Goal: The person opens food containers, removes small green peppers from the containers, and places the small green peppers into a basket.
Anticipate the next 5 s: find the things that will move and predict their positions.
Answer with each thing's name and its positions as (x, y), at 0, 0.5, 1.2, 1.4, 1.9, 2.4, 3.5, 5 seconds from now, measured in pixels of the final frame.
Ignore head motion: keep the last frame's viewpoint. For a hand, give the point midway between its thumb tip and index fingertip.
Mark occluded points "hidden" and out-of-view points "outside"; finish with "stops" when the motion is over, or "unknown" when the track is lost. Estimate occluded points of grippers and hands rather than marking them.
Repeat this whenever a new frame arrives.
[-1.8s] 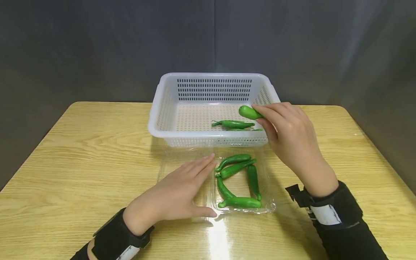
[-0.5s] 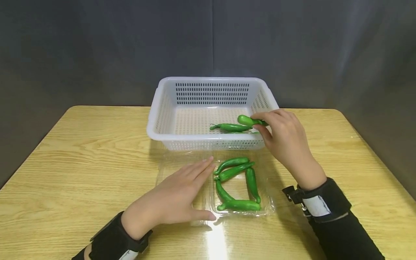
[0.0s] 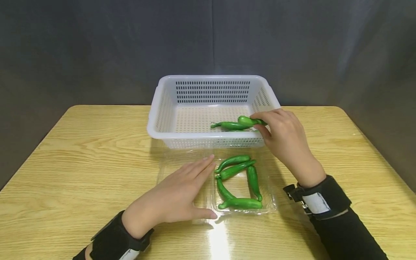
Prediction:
right hand: (253, 123) (252, 124) (252, 124) (253, 124) (250, 125) (242, 129) (230, 165) (231, 170)

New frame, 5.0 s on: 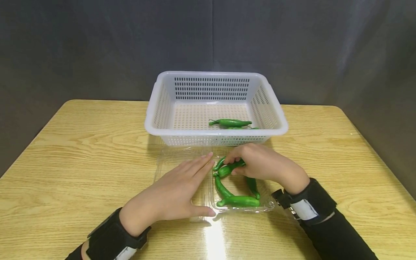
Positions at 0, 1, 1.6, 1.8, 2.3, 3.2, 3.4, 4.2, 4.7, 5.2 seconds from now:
small green pepper: (231, 168) (233, 173) (233, 171) (233, 171) (233, 167) (231, 162) (231, 161) (234, 159) (233, 152) (231, 144)
right hand: (229, 168) (233, 170) (234, 169) (234, 169) (235, 165) (234, 163) (234, 162) (236, 158) (235, 153) (234, 144)

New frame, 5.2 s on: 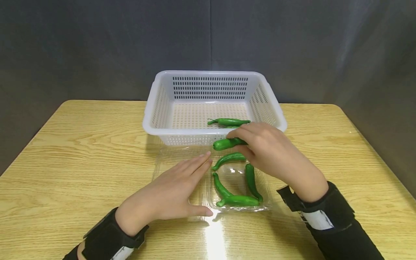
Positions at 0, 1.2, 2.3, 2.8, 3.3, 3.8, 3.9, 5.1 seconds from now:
small green pepper: (229, 143) (241, 124) (246, 120) (248, 118) (248, 125) hidden hidden hidden
right hand: (232, 143) (243, 126) (248, 121) (249, 119) (249, 119) (249, 120) (248, 120) (235, 156)

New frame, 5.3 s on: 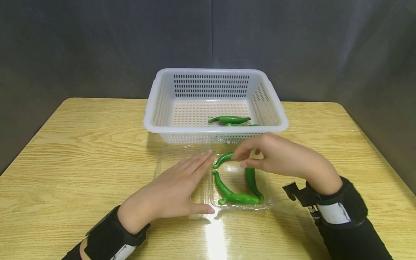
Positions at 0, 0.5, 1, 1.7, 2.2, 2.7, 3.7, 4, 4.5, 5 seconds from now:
small green pepper: (240, 199) (240, 199) (240, 199) (240, 198) (240, 198) (240, 198) (241, 187) (238, 179) (229, 165) (225, 151)
right hand: (237, 163) (243, 181) (241, 189) (239, 194) (239, 197) (241, 198) (241, 188) (238, 182) (231, 168) (227, 153)

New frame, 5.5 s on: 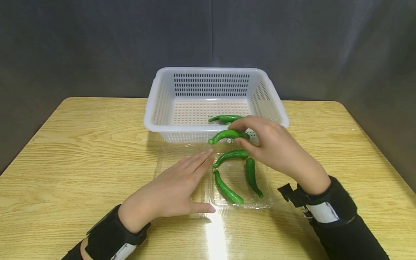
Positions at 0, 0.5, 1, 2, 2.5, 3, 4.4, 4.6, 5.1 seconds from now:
small green pepper: (229, 134) (236, 125) (243, 116) (247, 116) (243, 123) stops
right hand: (233, 135) (239, 126) (248, 118) (251, 117) (252, 117) (252, 117) (250, 119) (249, 120) (244, 125)

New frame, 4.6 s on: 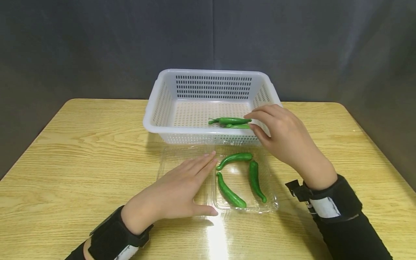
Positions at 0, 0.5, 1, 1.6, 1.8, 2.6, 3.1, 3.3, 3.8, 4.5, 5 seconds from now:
small green pepper: (255, 181) (255, 181) (255, 181) (255, 181) (255, 181) (255, 181) (253, 182) (253, 183) (255, 190) (261, 189) (261, 187)
right hand: (247, 123) (242, 129) (238, 141) (240, 158) (241, 164) (243, 178) (244, 180) (244, 181) (245, 175) (251, 182) (253, 181)

